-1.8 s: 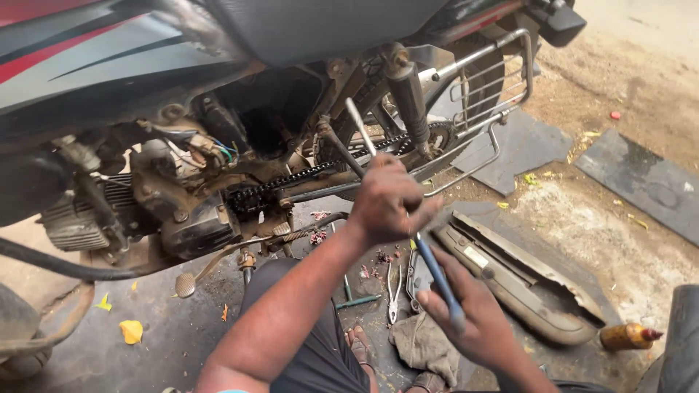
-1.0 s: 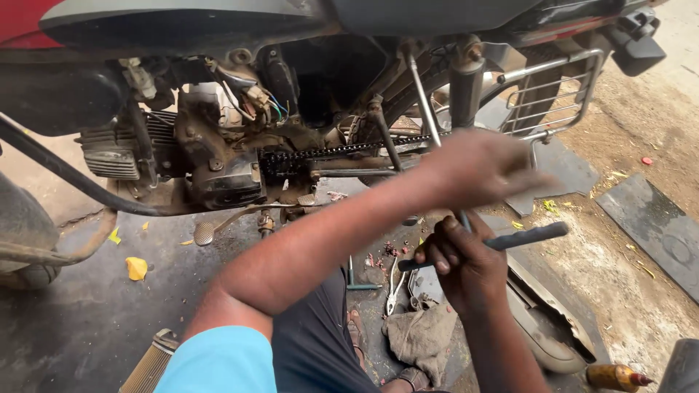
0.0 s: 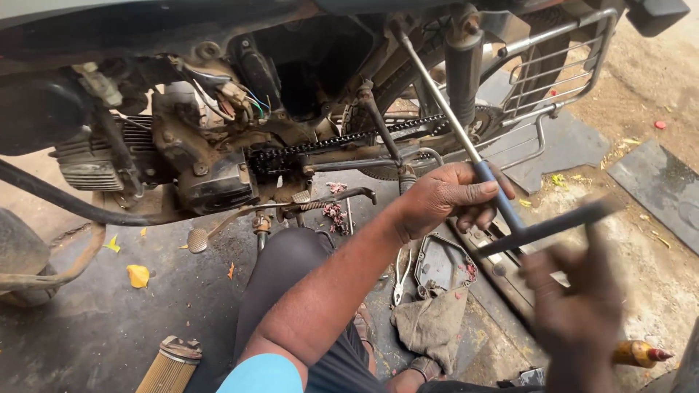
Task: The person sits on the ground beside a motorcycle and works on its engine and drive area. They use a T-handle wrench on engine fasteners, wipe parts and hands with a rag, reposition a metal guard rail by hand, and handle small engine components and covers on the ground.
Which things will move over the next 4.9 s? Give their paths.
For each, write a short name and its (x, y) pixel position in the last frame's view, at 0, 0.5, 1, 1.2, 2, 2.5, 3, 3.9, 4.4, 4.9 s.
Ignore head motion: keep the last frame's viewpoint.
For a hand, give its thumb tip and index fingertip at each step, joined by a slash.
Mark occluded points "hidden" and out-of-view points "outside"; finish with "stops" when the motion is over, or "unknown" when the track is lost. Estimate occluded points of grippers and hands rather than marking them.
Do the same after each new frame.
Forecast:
T-handle wrench with blue grip: (481, 166) (479, 177) (481, 170) (474, 171) (468, 180) (469, 185) (468, 189) (471, 191) (466, 188) (489, 180)
left hand: (493, 180)/(505, 197) (476, 171)/(497, 187) (468, 156)/(495, 174) (461, 153)/(487, 173) (450, 153)/(473, 170) (448, 155)/(473, 170) (446, 152)/(473, 171) (442, 154)/(465, 166) (447, 154)/(465, 163) (472, 180)/(493, 197)
right hand: (529, 260)/(550, 231) (521, 272)/(547, 241) (479, 306)/(475, 275) (525, 286)/(550, 267) (508, 294)/(532, 261) (463, 332)/(467, 295) (488, 306)/(515, 277) (429, 334)/(445, 271) (483, 297)/(479, 275) (464, 306)/(468, 264)

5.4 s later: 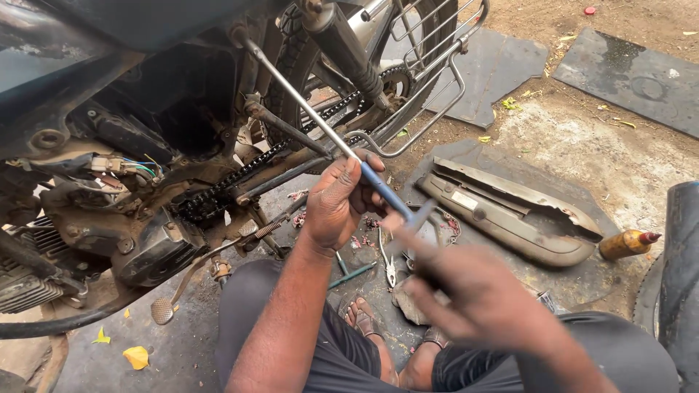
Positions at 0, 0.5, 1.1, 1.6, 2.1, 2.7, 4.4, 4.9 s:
T-handle wrench with blue grip: (362, 166) (360, 166) (359, 171) (357, 163) (364, 165) (365, 170) (509, 194) (589, 237)
left hand: (351, 161)/(378, 169) (342, 153)/(373, 163) (334, 152)/(362, 160) (331, 145)/(362, 154) (334, 143)/(365, 154) (327, 140)/(354, 151) (330, 148)/(341, 150) (404, 203)/(414, 205)
right hand: (419, 283)/(395, 230) (421, 289)/(415, 231) (393, 305)/(354, 257) (396, 301)/(382, 257) (413, 286)/(397, 225) (426, 265)/(435, 190) unknown

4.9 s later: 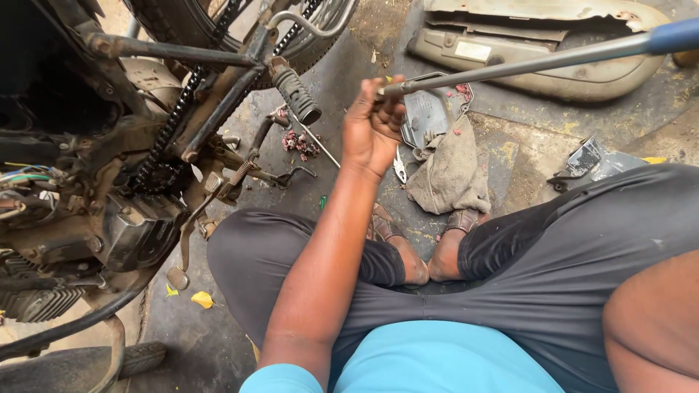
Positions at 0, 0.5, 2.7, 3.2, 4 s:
T-handle wrench with blue grip: (623, 46) (565, 69) (529, 87) (395, 62) hidden
dirty grey-beige rag: (449, 172) (449, 172) (449, 172) (449, 172) (468, 54)
left hand: (363, 85)/(377, 84) (354, 151)/(355, 153) (317, 268)/(311, 265) (369, 111)/(362, 85) unknown

